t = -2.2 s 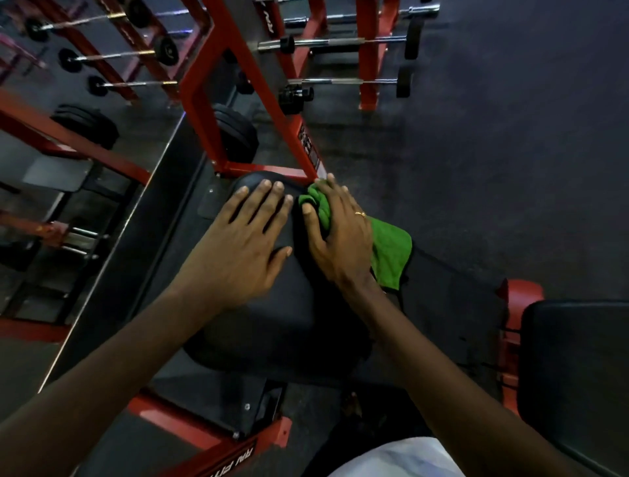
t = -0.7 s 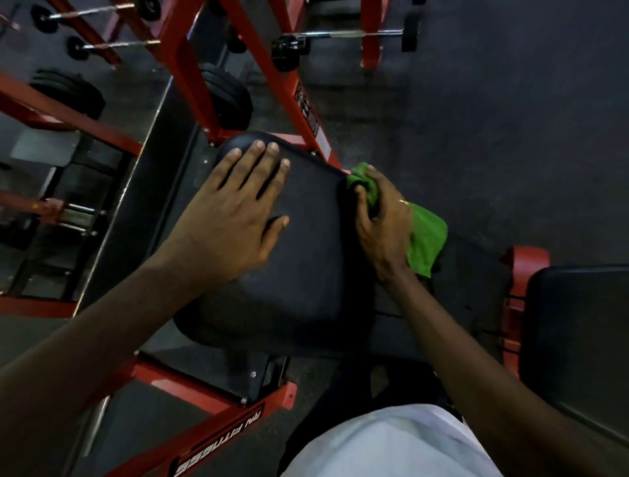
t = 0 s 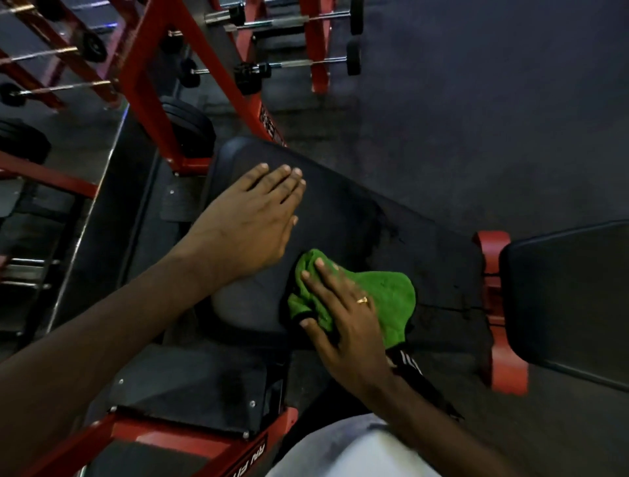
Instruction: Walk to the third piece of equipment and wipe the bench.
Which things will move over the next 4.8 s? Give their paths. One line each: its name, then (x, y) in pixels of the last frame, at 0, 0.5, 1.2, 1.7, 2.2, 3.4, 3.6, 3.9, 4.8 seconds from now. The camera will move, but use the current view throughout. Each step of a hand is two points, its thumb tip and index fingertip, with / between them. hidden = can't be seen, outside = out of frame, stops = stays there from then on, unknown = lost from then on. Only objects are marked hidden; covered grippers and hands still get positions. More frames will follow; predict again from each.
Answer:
green cleaning cloth: (362, 297) (334, 310) (381, 307) (391, 304) (393, 286) (396, 215) (396, 209) (404, 213) (429, 276)
left hand: (291, 215)/(292, 177) (305, 207)/(317, 172) (306, 214)/(312, 175) (321, 219)/(319, 175) (322, 218)/(320, 175) (323, 216)/(320, 172) (325, 215)/(323, 171) stops
right hand: (307, 307)/(308, 267) (268, 320)/(283, 268) (318, 271)/(334, 240) (344, 255)/(356, 237) (340, 237)/(359, 216) (343, 177)/(342, 166) (352, 184)/(354, 171) (357, 174)/(355, 169) (377, 256)/(381, 239)

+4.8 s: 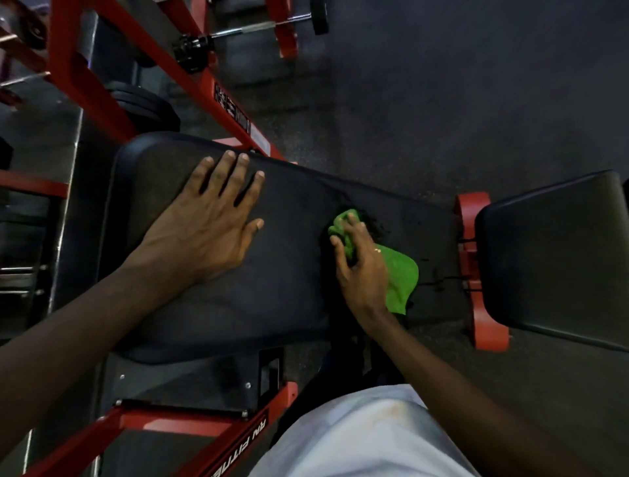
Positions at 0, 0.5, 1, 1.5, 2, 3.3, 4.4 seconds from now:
green cleaning cloth: (381, 262) (369, 248) (356, 230) (382, 265) (387, 269) (387, 226) (394, 234)
left hand: (260, 216)/(252, 167) (259, 216)/(252, 165) (259, 215)/(254, 162) (268, 213)/(255, 167) (276, 213)/(271, 164) (306, 216)/(307, 170) (308, 215)/(309, 168)
right hand: (326, 246)/(331, 227) (328, 208)/(340, 192) (304, 186)/(314, 167) (343, 229)/(356, 212) (352, 227)/(370, 213) (353, 182)/(366, 177) (365, 193)/(379, 187)

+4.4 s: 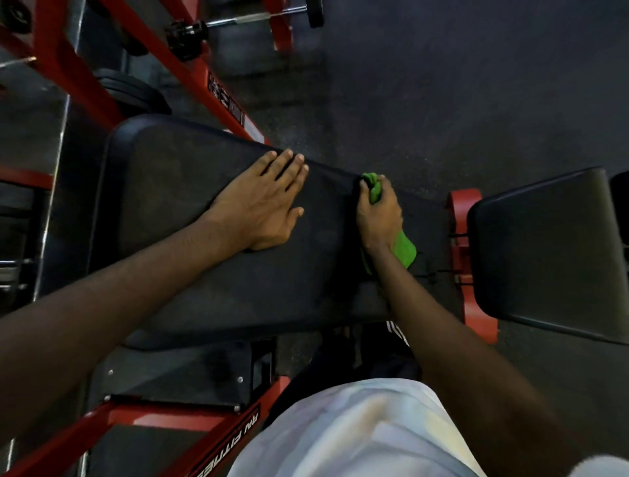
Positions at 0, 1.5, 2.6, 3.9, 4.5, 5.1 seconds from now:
green cleaning cloth: (389, 226) (383, 223) (395, 212) (371, 266) (371, 290) (382, 280)
left hand: (305, 204)/(306, 156) (320, 204)/(324, 165) (321, 205)/(323, 167) (323, 205)/(331, 170) (321, 206)/(330, 170) (328, 219)/(331, 171)
right hand: (361, 184)/(376, 179) (355, 186)/(364, 173) (359, 181)/(364, 169) (335, 245)/(347, 223) (338, 266)/(359, 241) (359, 243)/(377, 230)

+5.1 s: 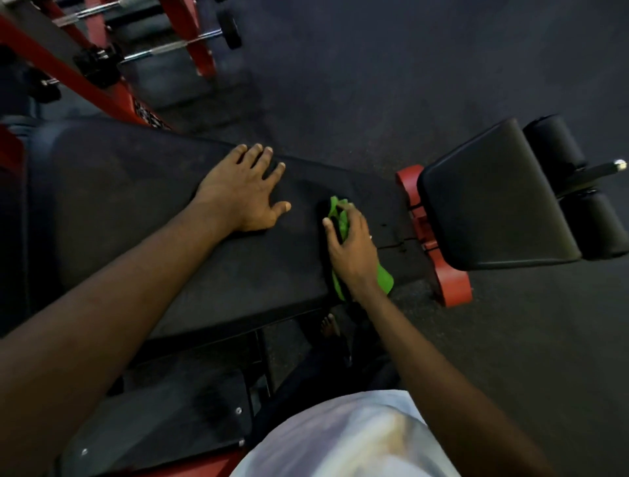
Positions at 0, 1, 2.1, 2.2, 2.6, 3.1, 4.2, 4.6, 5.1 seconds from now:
green cleaning cloth: (358, 252) (370, 214) (363, 192) (361, 188) (374, 190) (364, 194) (385, 236) (375, 228) (368, 205)
left hand: (291, 200)/(283, 154) (314, 189)/(307, 154) (312, 188)/(306, 154) (312, 188)/(306, 154) (313, 187)/(307, 153) (312, 189)/(306, 154) (332, 201)/(327, 170) stops
right hand: (328, 221)/(341, 206) (344, 188)/(353, 178) (335, 164)/(341, 158) (329, 154)/(335, 154) (353, 162)/(363, 161) (334, 166)/(341, 158) (369, 208)/(379, 201) (345, 211)/(348, 195) (340, 186)/(341, 174)

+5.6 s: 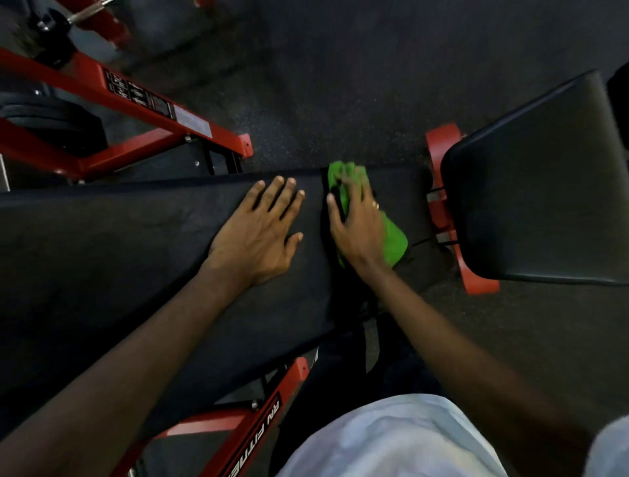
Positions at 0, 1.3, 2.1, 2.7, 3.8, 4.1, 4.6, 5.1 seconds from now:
green cleaning cloth: (366, 216) (394, 230) (375, 229) (386, 248) (391, 215) (399, 207) (404, 193) (418, 259)
left hand: (300, 231)/(295, 188) (324, 218)/(322, 179) (323, 219)/(322, 178) (338, 209)/(334, 179) (346, 207)/(343, 170) stops
right hand: (333, 196)/(342, 178) (364, 203)/(381, 190) (337, 201)/(342, 178) (358, 220)/(363, 201) (363, 189)/(364, 175) (369, 186)/(373, 172) (377, 166)/(379, 154) (399, 231)/(405, 217)

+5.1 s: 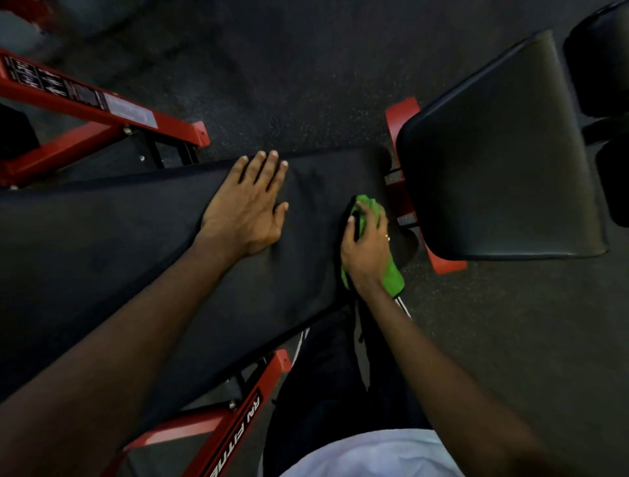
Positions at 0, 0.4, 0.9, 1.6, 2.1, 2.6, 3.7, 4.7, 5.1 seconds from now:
green cleaning cloth: (374, 248) (362, 268) (349, 290) (338, 297) (371, 259) (373, 258) (385, 257) (373, 159) (374, 194)
left hand: (283, 200)/(277, 158) (284, 200)/(277, 156) (311, 201)/(306, 162) (310, 200)/(306, 160) (312, 199)/(308, 161) (335, 194)/(334, 157) stops
right hand: (351, 219)/(357, 203) (337, 238)/(342, 218) (315, 274)/(318, 246) (318, 268)/(328, 242) (332, 231)/(347, 205) (346, 230)/(356, 210) (366, 229)/(376, 216) (345, 136)/(344, 129) (344, 174)/(344, 161)

